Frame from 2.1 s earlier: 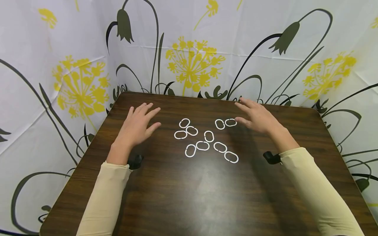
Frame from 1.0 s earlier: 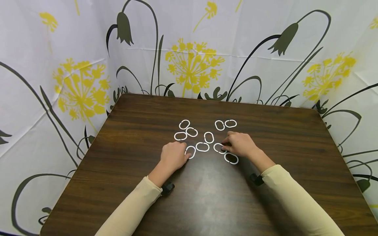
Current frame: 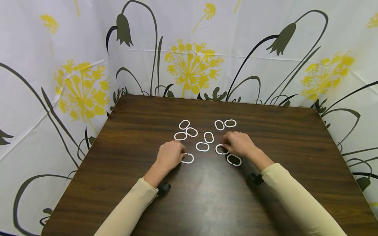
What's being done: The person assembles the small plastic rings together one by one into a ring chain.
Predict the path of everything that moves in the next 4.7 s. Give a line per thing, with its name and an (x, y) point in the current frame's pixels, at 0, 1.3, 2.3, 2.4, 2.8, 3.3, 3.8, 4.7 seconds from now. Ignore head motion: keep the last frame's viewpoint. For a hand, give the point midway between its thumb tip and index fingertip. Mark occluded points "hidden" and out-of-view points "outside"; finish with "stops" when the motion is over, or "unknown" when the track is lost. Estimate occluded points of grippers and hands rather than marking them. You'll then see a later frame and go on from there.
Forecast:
white plastic ring: (187, 158) (193, 138) (193, 132) stops
white plastic ring: (222, 149) (202, 132) (197, 133) (197, 133) (199, 136) (191, 138) (190, 137) (189, 140)
white plastic ring: (203, 147) (203, 147) (203, 147) (203, 147) (203, 147) (203, 147) (204, 146) (201, 155)
left hand: (178, 153) (183, 136) (185, 134) (185, 134) (182, 133) stops
right hand: (216, 145) (197, 131) (191, 135) (191, 135) (194, 134) (202, 144) (199, 153) (197, 156)

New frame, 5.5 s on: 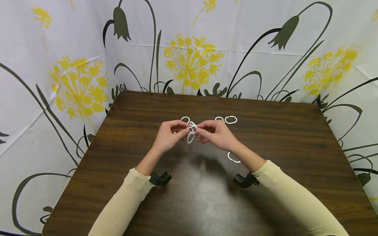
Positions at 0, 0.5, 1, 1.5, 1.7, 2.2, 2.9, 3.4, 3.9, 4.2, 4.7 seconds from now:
white plastic ring: (193, 127) (194, 126) (194, 125) (199, 120) (198, 120) (195, 122) stops
white plastic ring: (235, 157) (235, 157) (235, 157) (235, 157) (235, 157) (235, 157) (235, 157) (235, 156) (235, 158) (226, 150) (207, 124)
left hand: (182, 129) (183, 129) (183, 129) (181, 130) (182, 131) (182, 124) (179, 121) stops
right hand: (188, 131) (189, 130) (189, 129) (194, 123) (194, 124) (191, 126) (217, 145) (227, 154) (228, 153) (220, 147) (202, 125)

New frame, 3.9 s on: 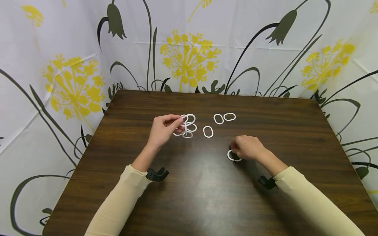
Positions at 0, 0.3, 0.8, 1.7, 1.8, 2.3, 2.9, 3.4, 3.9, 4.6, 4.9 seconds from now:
white plastic ring: (189, 120) (189, 120) (190, 120) (188, 120) (188, 120) (189, 120) (191, 122) (188, 123) (183, 125) stops
white plastic ring: (234, 155) (225, 148) (205, 122) (191, 118) (191, 118) (190, 117) (194, 112) (190, 114) stops
right hand: (227, 150) (218, 144) (201, 124) (186, 120) (186, 120) (187, 119) (190, 116) (187, 117) (184, 118) (203, 131) (203, 132)

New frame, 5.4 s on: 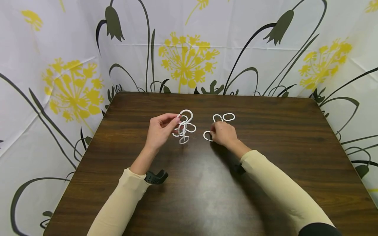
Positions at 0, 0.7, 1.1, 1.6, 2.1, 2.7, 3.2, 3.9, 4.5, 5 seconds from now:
white plastic ring: (184, 140) (185, 141) (184, 142) (185, 143) (186, 141) (187, 142) (188, 142) (191, 138) (191, 141) (190, 147)
white plastic ring: (209, 136) (206, 117) (199, 107) (189, 114) (185, 115) (185, 115) (191, 107) (190, 108) (190, 111) (192, 112)
right hand: (204, 132) (199, 117) (195, 107) (185, 115) (181, 117) (181, 117) (187, 111) (187, 112) (187, 115) (209, 114)

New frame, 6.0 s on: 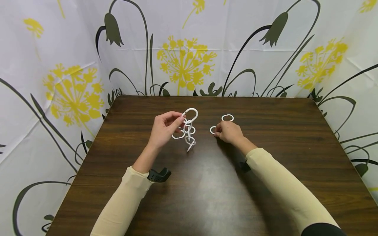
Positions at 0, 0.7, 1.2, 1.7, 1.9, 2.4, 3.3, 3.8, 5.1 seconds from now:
white plastic ring: (215, 130) (212, 123) (205, 110) (193, 110) (191, 112) (188, 113) (189, 113) (192, 109) (190, 108)
right hand: (208, 134) (204, 125) (200, 110) (189, 110) (186, 113) (183, 115) (184, 114) (188, 109) (187, 109)

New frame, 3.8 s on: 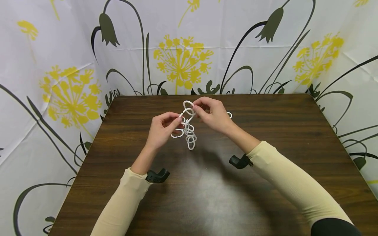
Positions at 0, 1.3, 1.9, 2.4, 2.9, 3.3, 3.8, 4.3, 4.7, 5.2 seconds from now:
white plastic ring: (187, 115) (186, 118) (186, 120) (185, 121) (185, 122) (186, 123) (187, 123) (190, 123) stops
white plastic ring: (229, 115) (229, 115) (227, 116) (225, 116) (227, 123) (227, 121) (214, 103) (196, 109) (191, 110) (191, 105)
right hand: (185, 108) (184, 108) (190, 108) (217, 117) (220, 126) (220, 125) (208, 104) (191, 111) (186, 114) (186, 109)

